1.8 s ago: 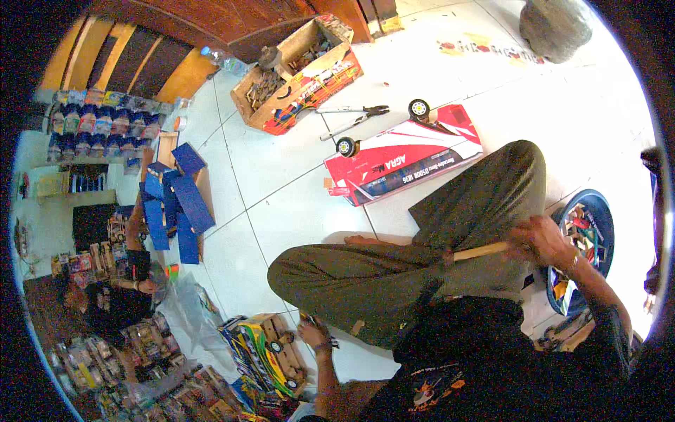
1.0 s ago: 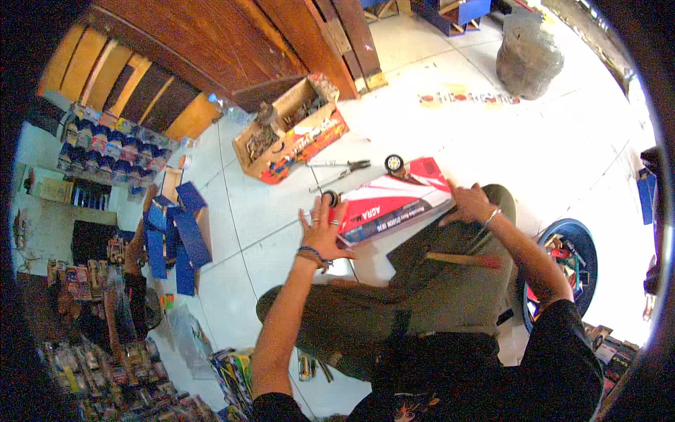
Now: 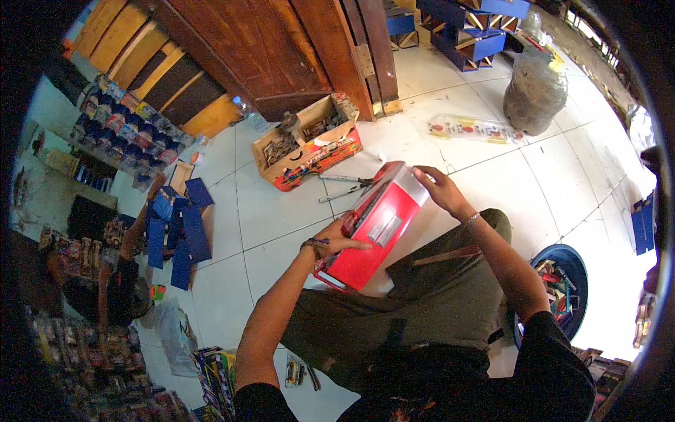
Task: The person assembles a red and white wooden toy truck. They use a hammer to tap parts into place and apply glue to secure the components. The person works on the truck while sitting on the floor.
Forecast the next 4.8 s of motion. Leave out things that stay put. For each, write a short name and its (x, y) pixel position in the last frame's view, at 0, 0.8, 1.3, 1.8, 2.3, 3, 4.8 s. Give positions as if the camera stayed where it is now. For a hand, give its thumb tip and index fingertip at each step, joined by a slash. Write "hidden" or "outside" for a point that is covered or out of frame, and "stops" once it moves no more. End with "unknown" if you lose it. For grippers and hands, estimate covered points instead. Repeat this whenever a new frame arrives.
red and white wooden toy bus: (374, 225) (366, 231) (350, 202) stops
left hand: (369, 247)/(358, 210) (360, 237)/(365, 234) (337, 204)/(343, 205) (356, 275)/(347, 256) (364, 269)/(349, 268) (365, 270)/(353, 267) (358, 271)/(349, 267)
right hand: (418, 174)/(418, 170) (401, 224)/(404, 223) (408, 258)/(400, 236) (397, 254)/(399, 246) stops

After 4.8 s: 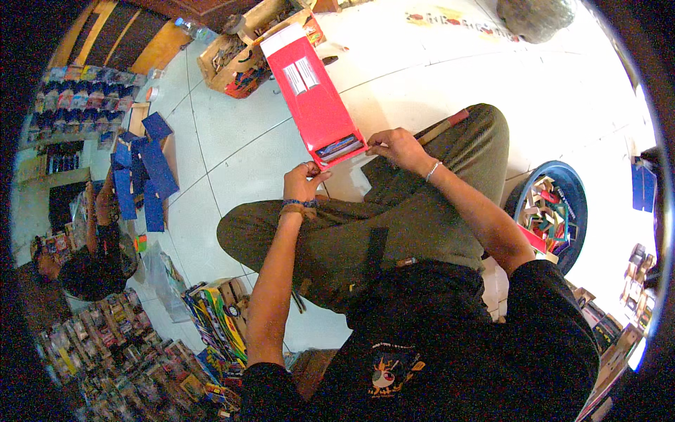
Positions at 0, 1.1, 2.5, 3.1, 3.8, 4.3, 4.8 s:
small white glue bottle: (343, 47) (367, 62) (407, 154) stops
left hand: (330, 174)/(319, 170) (336, 196)/(324, 185) (331, 189)/(322, 183) stops
right hand: (370, 151)/(372, 145) (362, 70)/(371, 66) (403, 170)/(410, 164) (402, 172)/(412, 164) (402, 173)/(409, 165) (405, 174)/(415, 165) (403, 168)/(411, 160)

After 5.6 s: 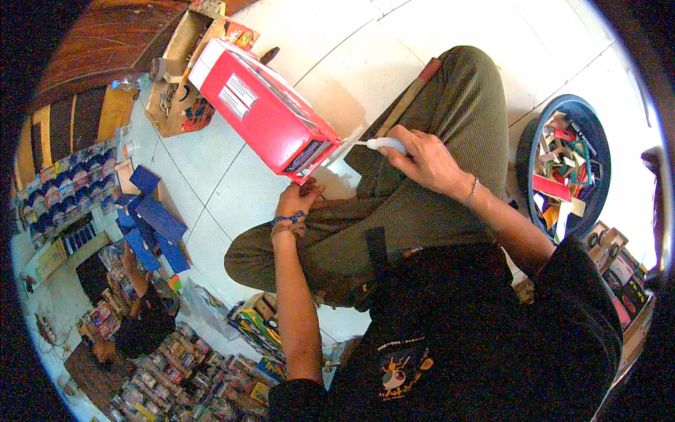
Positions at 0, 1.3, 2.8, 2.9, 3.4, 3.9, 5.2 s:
red and white wooden toy bus: (263, 110) (264, 110) (264, 110) (264, 111) (257, 114) (253, 123) (253, 123)
small white glue bottle: (384, 145) (390, 146) (390, 148) (390, 148) (399, 141) (366, 183) (355, 179)
left hand: (321, 187)/(313, 184) (323, 189)/(312, 183) (322, 187)/(311, 181) (321, 187)/(310, 181) (326, 184)/(305, 166) (342, 176)/(320, 143) (344, 177)/(330, 155)
right hand: (387, 155)/(395, 142) (392, 157)/(396, 143) (393, 158)/(399, 146) (392, 157)/(401, 148) (401, 151)/(407, 136) (373, 193)/(366, 179) (360, 187)/(352, 176)

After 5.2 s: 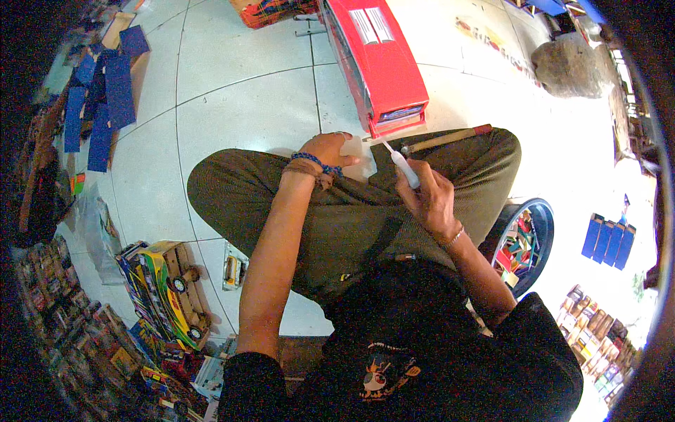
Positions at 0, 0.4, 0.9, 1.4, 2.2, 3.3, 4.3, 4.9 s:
red and white wooden toy bus: (378, 55) (378, 55) (378, 55) (378, 55) (378, 55) (378, 55) (384, 42) (387, 51)
small white glue bottle: (404, 168) (403, 170) (401, 171) (403, 176) (395, 173) (397, 182) (466, 142) (471, 127)
left hand: (357, 163)/(349, 137) (357, 163)/(348, 137) (356, 162)/(345, 138) (355, 163)/(346, 137) (357, 162)/(347, 137) (358, 161)/(347, 136) (356, 64)/(342, 67) (376, 49)/(362, 39)
right hand: (401, 177)/(407, 163) (398, 181)/(405, 168) (396, 180)/(402, 167) (399, 186)/(406, 172) (392, 183)/(398, 170) (393, 193)/(399, 181) (464, 147)/(467, 148) (469, 126)/(468, 122)

